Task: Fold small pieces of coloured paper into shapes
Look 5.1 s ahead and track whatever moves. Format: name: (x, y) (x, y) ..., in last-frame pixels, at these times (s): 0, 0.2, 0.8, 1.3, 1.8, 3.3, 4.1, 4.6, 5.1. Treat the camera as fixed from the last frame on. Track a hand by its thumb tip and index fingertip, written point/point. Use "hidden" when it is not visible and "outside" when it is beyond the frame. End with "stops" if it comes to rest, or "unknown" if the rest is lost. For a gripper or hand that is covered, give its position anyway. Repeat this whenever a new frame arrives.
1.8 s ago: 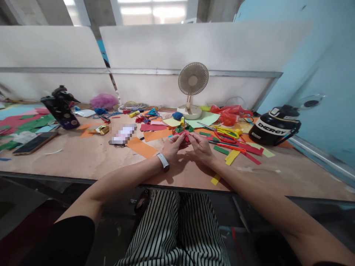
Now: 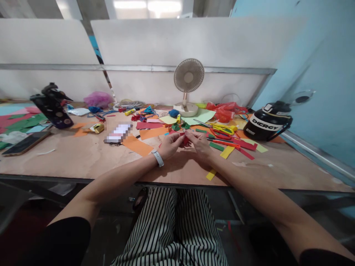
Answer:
left hand: (189, 136)/(186, 142) (189, 135)/(188, 140) (189, 138)/(187, 143) (185, 137)/(184, 136) (183, 135)/(183, 133) (184, 134)/(181, 133) (187, 133)/(185, 141) (185, 133)/(182, 147) (186, 133)/(182, 143)
right hand: (185, 131)/(187, 141) (185, 131)/(187, 140) (184, 133)/(188, 140) (186, 131)/(189, 138) (187, 135)/(187, 134) (184, 134)/(190, 142) (184, 132)/(187, 141) (182, 135)/(183, 144) (183, 134)/(187, 143)

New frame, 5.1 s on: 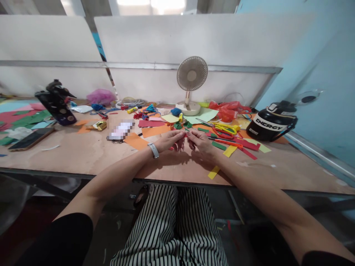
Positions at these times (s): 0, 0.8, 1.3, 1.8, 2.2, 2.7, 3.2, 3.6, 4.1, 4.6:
red paper sheet: (178, 143) (178, 143) (177, 137) (187, 144) (182, 145) (182, 144) (183, 145) (185, 146) (186, 143) (182, 138)
small folded blue paper: (186, 133) (193, 132) (196, 132) hidden hidden hidden hidden hidden (197, 132) (197, 132)
left hand: (189, 131)/(184, 141) (178, 123)/(173, 133) (181, 147)/(178, 138) (177, 152)/(187, 148) (178, 146)/(180, 144) (181, 149)/(181, 142) (180, 145)/(181, 141) (185, 149)/(180, 145) (181, 148)/(181, 149) (185, 157)/(185, 154)
right hand: (186, 133)/(190, 142) (192, 125)/(194, 134) (202, 124)/(201, 122) (189, 135)/(187, 132) (187, 150)/(182, 136) (186, 148)/(182, 143) (189, 146)/(184, 139) (188, 145)/(184, 139) (190, 153)/(182, 146) (194, 149)/(191, 151)

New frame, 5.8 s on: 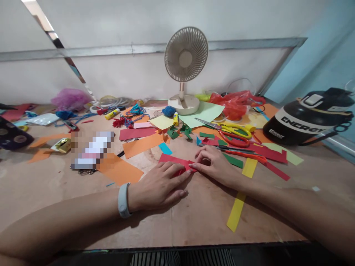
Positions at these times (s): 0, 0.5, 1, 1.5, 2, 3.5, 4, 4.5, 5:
left hand: (187, 195)/(194, 173) (187, 194)/(192, 175) (187, 194)/(190, 177) (187, 194)/(191, 178) (187, 194)/(191, 178) (186, 193)/(190, 176) (188, 195)/(190, 177) (179, 189)/(183, 176) (176, 185)/(179, 176)
right hand: (191, 164)/(198, 165) (191, 164)/(200, 165) (193, 163)/(194, 160) (195, 201)/(194, 171) (196, 200)/(194, 168) (196, 195)/(194, 167) (199, 193)/(199, 166) (194, 187)/(199, 165) (189, 170)/(194, 165)

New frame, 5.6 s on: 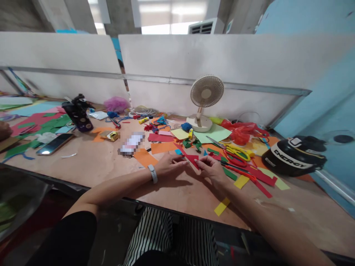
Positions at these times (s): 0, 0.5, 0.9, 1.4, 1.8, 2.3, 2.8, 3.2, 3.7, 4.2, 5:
red paper sheet: (192, 160) (192, 166) (193, 165) (188, 168) (188, 167) (188, 167) (189, 168) (188, 168) (191, 169) stops
right hand: (195, 161)/(198, 164) (197, 159)/(197, 151) (197, 160)/(198, 151) (196, 170)/(191, 170) (192, 174)/(191, 173) (192, 175)/(190, 175) (191, 179)/(190, 178) (188, 173)/(187, 164) (188, 175)/(187, 162) (187, 178)/(187, 162) (187, 181)/(187, 160)

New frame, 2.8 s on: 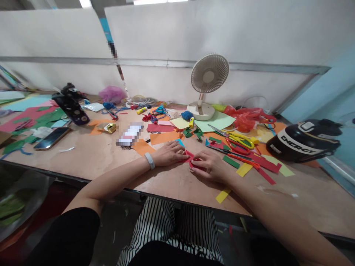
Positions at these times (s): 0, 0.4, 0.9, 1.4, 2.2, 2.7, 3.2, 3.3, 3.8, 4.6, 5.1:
left hand: (185, 162)/(188, 158) (185, 162)/(188, 158) (184, 161)/(188, 158) (184, 162)/(188, 158) (185, 163)/(188, 159) (185, 163)/(187, 159) (185, 162)/(187, 157) (185, 161)/(187, 157) (185, 158)/(186, 156) (186, 153)/(177, 147) (184, 153)/(178, 152)
right hand: (192, 169)/(191, 168) (190, 163)/(188, 154) (189, 165)/(188, 152) (188, 168)/(188, 152) (189, 171)/(188, 150) (187, 166)/(186, 151) (189, 170)/(190, 151) (192, 171)/(192, 152) (192, 176)/(195, 154) (194, 175)/(195, 155) (192, 164)/(193, 158)

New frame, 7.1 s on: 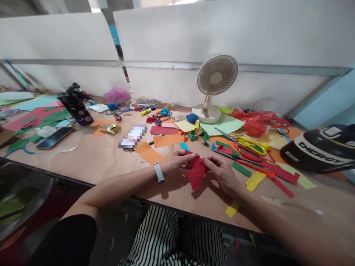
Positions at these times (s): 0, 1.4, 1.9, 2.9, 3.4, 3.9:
right hand: (202, 159)/(202, 165) (196, 164)/(193, 165) (197, 164)/(193, 165) (199, 163)/(197, 166) (202, 160)/(199, 168) (201, 161)/(199, 167)

